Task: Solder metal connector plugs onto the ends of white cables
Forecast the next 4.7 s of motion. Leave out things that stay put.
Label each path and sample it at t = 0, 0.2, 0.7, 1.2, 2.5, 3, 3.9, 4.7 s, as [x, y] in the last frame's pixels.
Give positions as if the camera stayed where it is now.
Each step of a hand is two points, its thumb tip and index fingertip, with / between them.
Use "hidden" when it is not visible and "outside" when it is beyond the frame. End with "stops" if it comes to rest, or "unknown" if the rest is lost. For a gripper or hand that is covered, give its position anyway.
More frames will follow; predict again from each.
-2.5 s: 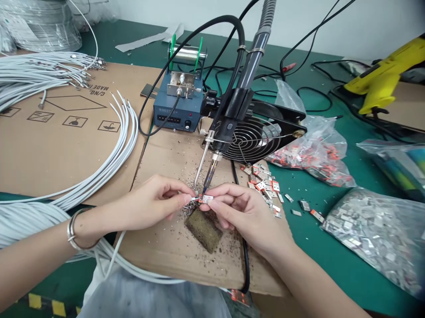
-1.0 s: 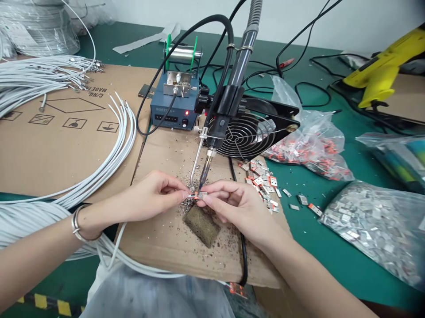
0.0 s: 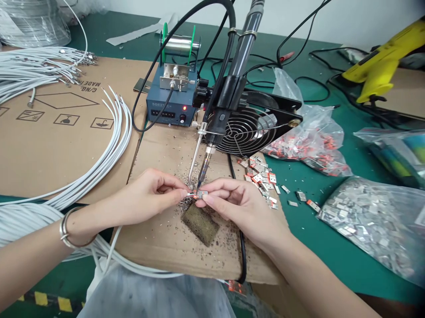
left hand: [192, 193]/[193, 201] [193, 192]/[193, 203] [192, 193]/[191, 205] [193, 194]/[193, 205] [193, 192]/[193, 207] [193, 194]/[195, 204] [190, 194]/[190, 208] [189, 193]/[184, 207]

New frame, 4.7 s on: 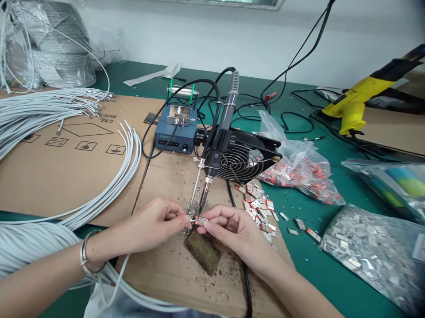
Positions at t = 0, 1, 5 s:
left hand: [192, 218]/[187, 232] [195, 219]/[189, 233] outside
right hand: [200, 222]/[200, 220] [203, 223]/[201, 221] outside

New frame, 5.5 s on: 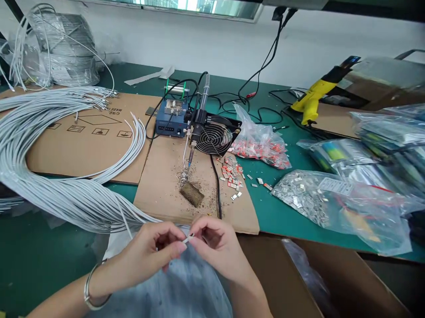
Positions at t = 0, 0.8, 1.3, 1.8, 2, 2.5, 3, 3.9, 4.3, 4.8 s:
white cable: [127, 227] [118, 223] [122, 228] [125, 230] [123, 226] [126, 221] [122, 217] [128, 220] [158, 235] [151, 209]
left hand: [185, 242]/[184, 249] [171, 237]/[177, 244] [177, 242]/[177, 250] [179, 245]/[179, 253] [175, 237]/[177, 244] [180, 244]/[178, 258] [171, 238]/[165, 246] [177, 233]/[175, 240] [181, 214]/[170, 220] [180, 182]/[177, 187]
right hand: [189, 238]/[190, 240] [180, 233]/[180, 238] [183, 232]/[188, 245] [184, 235]/[185, 250] [182, 246]/[176, 241] [179, 247]/[183, 260] [189, 232]/[190, 225] [253, 200]/[251, 204] [232, 181]/[236, 181] [233, 182]/[227, 180]

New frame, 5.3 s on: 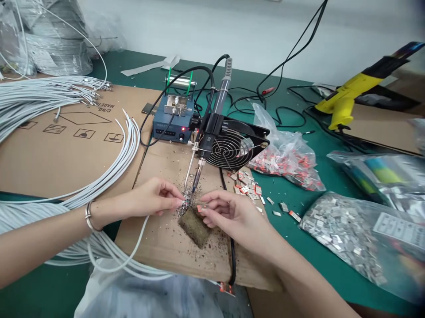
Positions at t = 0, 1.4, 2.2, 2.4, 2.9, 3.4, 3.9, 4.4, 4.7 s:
silver and orange connector plug: [201, 209] [196, 198] stops
right hand: [200, 209]/[199, 207] [195, 200]/[195, 197] stops

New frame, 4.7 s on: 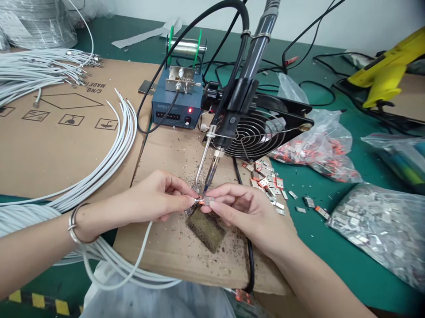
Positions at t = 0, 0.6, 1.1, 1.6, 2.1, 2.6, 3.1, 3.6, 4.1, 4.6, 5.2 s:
silver and orange connector plug: [208, 201] [209, 201] [209, 200] [207, 198] [208, 198] [207, 198] [208, 199] [207, 198] [206, 200] [205, 204] [200, 215]
left hand: [197, 201]/[196, 205] [198, 202]/[196, 207] [200, 201]/[196, 207] [199, 199]/[197, 205] [198, 199]/[197, 207] [198, 200]/[195, 206] [197, 200]/[198, 207] [199, 200]/[198, 205] [201, 200]/[196, 205] [197, 209]/[190, 213] [199, 213]/[192, 220]
right hand: [207, 202]/[204, 197] [209, 202]/[204, 197] [208, 202]/[204, 197] [205, 200]/[203, 196] [206, 201]/[204, 195] [206, 200]/[204, 194] [206, 200]/[203, 194] [206, 200]/[204, 196] [205, 203]/[203, 197] [208, 205]/[203, 202] [208, 214]/[200, 218]

